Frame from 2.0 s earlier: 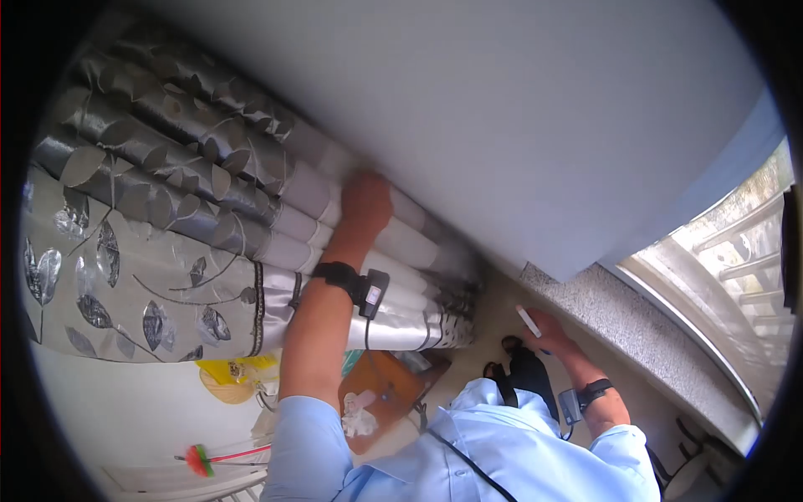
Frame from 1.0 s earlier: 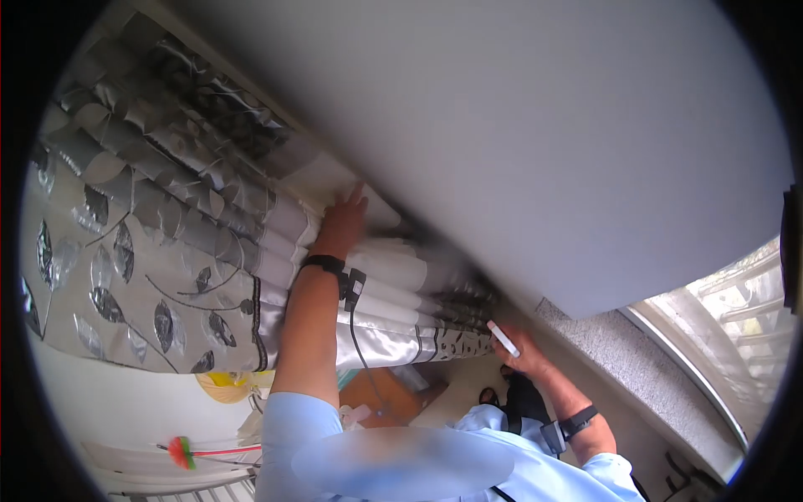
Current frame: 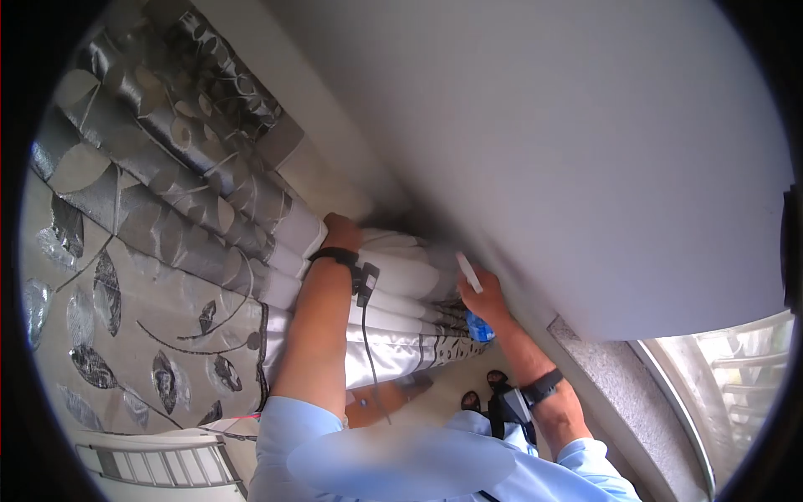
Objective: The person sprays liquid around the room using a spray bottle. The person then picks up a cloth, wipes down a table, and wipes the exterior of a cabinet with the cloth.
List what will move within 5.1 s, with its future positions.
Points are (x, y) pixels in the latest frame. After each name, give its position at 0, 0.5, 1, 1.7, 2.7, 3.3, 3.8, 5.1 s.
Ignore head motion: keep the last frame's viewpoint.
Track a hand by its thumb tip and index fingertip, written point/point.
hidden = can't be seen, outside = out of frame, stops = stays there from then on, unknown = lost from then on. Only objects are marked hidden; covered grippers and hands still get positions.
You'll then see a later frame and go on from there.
blue spray bottle with white trigger: (477, 320) (472, 301) (486, 317) (510, 365) (506, 414) (358, 373) (318, 310) (342, 284)
gray leaf-patterned curtain: (276, 276) (280, 271) (282, 273) (284, 272) (438, 172) stops
left hand: (349, 237)/(345, 235) (354, 232)/(351, 232) (360, 229)/(358, 228) (363, 226)/(361, 225) (459, 441)/(458, 436) outside (400, 488)/(403, 487) (456, 492)/(460, 489)
right hand: (461, 277)/(461, 276) (445, 265)/(447, 261) (460, 276)/(464, 275) (498, 326)/(502, 326) (476, 419)/(475, 409) (316, 350)/(324, 351) (295, 283)/(304, 283) (317, 266)/(312, 263)

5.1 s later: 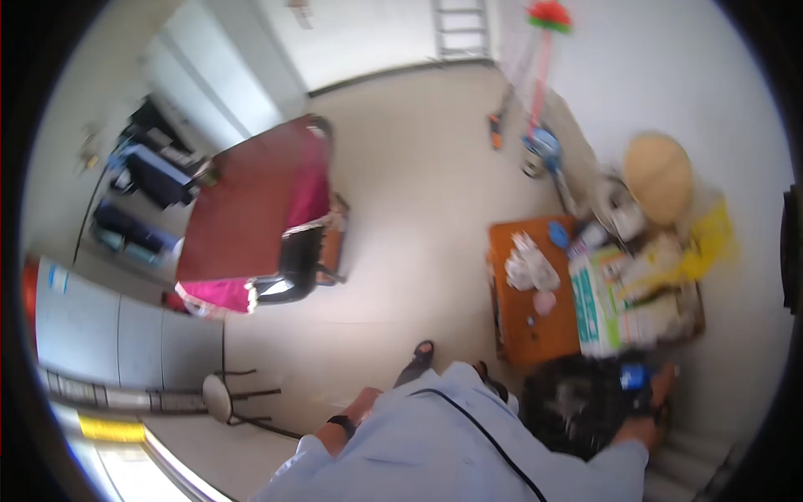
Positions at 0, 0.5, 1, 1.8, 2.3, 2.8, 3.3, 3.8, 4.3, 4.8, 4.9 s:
blue spray bottle with white trigger: (635, 376) (619, 384) (543, 387) (556, 346) (575, 312) (575, 311) (570, 318) stops
small blue bottle cap: (529, 321) (529, 321) (529, 321) (529, 321) (529, 321) (529, 321) (529, 321) (534, 330) (547, 300) (558, 297) (557, 293)
left hand: (384, 399)/(384, 398) (371, 390)/(371, 390) (361, 362)/(361, 362) (362, 358)/(363, 358) (375, 353)/(375, 357) (379, 336)/(383, 346) (389, 333)/(385, 337) (397, 320)/(396, 325) (410, 306)/(407, 309) (413, 311)/(410, 315) (412, 312)/(408, 316)
right hand: (663, 370)/(668, 366) (655, 364)/(652, 371) (563, 370)/(568, 373) (569, 341)/(572, 339) (581, 308)/(588, 302) (576, 319)/(583, 315) (527, 318)/(536, 318) (534, 323)/(540, 324) (548, 296)/(555, 292) (557, 292)/(564, 292) (556, 289)/(563, 288)

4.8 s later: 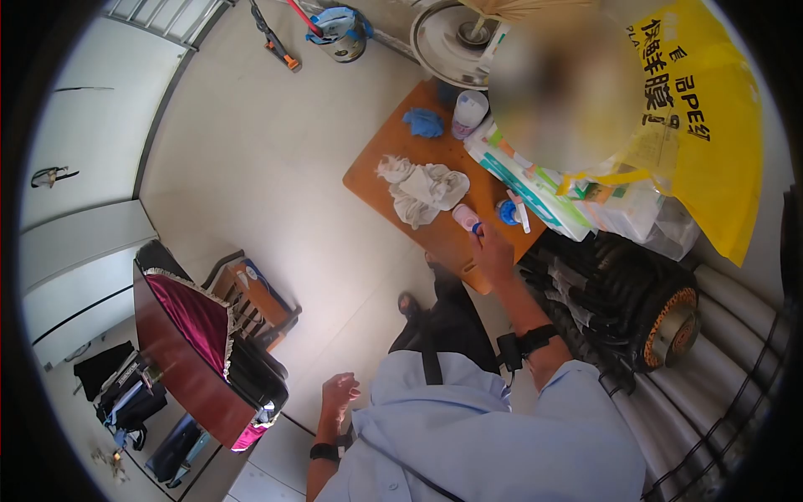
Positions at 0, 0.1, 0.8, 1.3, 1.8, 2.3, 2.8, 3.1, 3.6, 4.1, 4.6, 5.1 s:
small blue bottle cap: (478, 230) (473, 224) (451, 239) (434, 250) (271, 388) (234, 417) (246, 381) (246, 373) (271, 359) (283, 375) (249, 253) (240, 143)
pink plastic bottle: (465, 217) (463, 216) (464, 215) (438, 248) (308, 351) (271, 380) (268, 366) (269, 364) (280, 356) (291, 362) (245, 258) (234, 168)
left hand: (352, 378)/(354, 376) (351, 379)/(353, 378) (353, 379)/(355, 374) (317, 363)/(323, 356) (259, 388)/(275, 365) (238, 411)/(246, 400) (230, 420)/(239, 404) (229, 418)/(239, 403) (238, 413)/(245, 397) (238, 385)/(259, 386) (172, 282)/(192, 285) (182, 203)/(209, 200)
right hand: (471, 235)/(480, 229) (467, 229)/(476, 222) (463, 224)/(470, 214) (425, 264)/(424, 247) (272, 421)/(250, 405) (236, 444)/(216, 441) (227, 412)/(229, 402) (223, 442)/(215, 431) (245, 392)/(259, 381) (256, 404)/(259, 400) (193, 270)/(210, 272) (196, 154)/(218, 151)

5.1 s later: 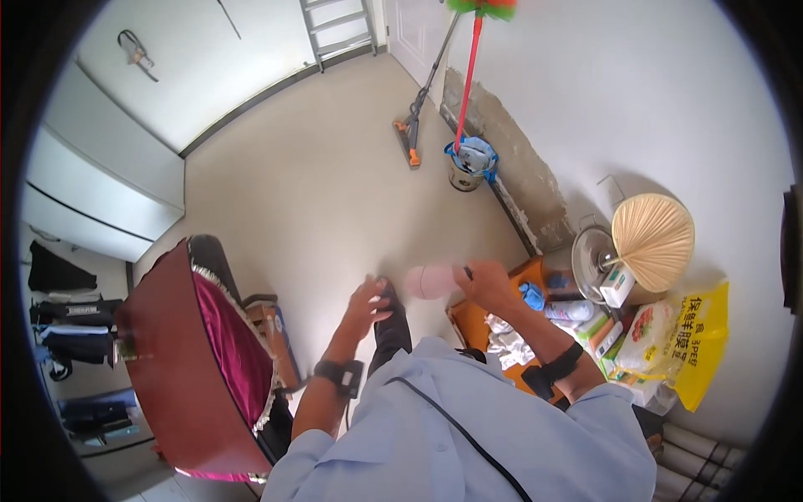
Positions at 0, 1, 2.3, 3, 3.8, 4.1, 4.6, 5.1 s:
small blue bottle cap: (467, 272) (486, 134) hidden hidden hidden hidden hidden hidden
pink plastic bottle: (434, 280) (478, 126) hidden hidden hidden hidden hidden hidden
left hand: (369, 278)/(379, 284) (386, 241)/(385, 241) (385, 332)/(393, 328) (286, 261)/(294, 266) (192, 243)/(208, 243) (194, 267)/(211, 271) (456, 322)/(454, 317) (533, 310)/(546, 302)
right hand: (457, 270)/(470, 278) (492, 159)/(501, 172) (346, 190)/(348, 190) (257, 199)/(263, 192) (257, 289)/(259, 282) (278, 310)/(280, 303) (299, 306)/(298, 297) (343, 312)/(340, 305)

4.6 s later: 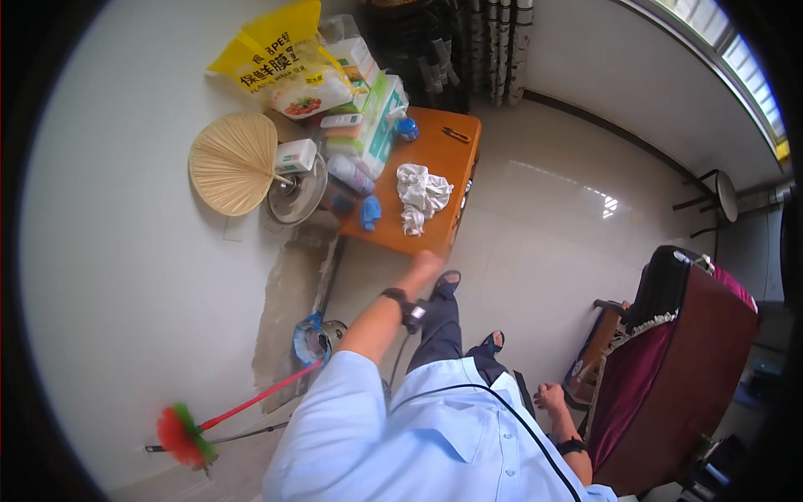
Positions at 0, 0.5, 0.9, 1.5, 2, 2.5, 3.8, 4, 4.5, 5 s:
blue cleaning cloth: (370, 212) (372, 206) (380, 223) (546, 277) (619, 380) (654, 414) (717, 307) (701, 306) (652, 421) (713, 341)
left hand: (440, 261)/(438, 266) (377, 205)/(362, 199) (377, 216)/(378, 214) (548, 272)/(541, 280) (625, 372)/(625, 368) (677, 403)/(670, 398) (705, 276)/(708, 268) stops
right hand: (542, 386)/(536, 393) (515, 356)/(511, 362) (515, 333)/(511, 339) (541, 276)/(551, 266) (629, 401)/(634, 391) (653, 448)/(662, 437) (720, 295)/(729, 296) (703, 300)/(714, 295) (657, 415)/(666, 420) (716, 332)/(724, 332)

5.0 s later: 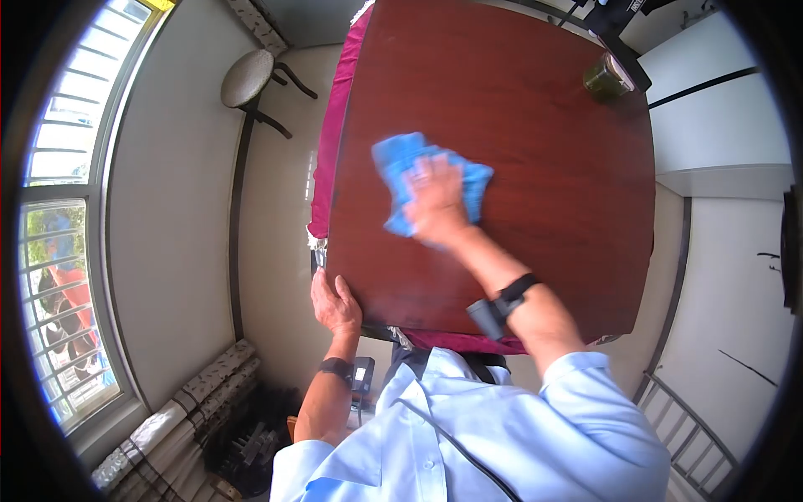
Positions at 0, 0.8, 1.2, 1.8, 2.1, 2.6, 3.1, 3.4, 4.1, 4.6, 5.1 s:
blue cleaning cloth: (429, 186) (635, 268) (617, 317) (635, 265) (588, 285) (424, 299) (401, 383) (467, 320) (377, 220) (461, 144) (637, 274)
right hand: (410, 209)/(409, 175) (625, 271)/(639, 258) (605, 319)/(622, 318) (627, 264)/(644, 248) (565, 306)/(579, 279) (420, 329)/(404, 309) (411, 379)/(405, 375) (502, 310)/(491, 299) (375, 249)/(369, 217) (466, 167)/(468, 142) (638, 278)/(650, 275)

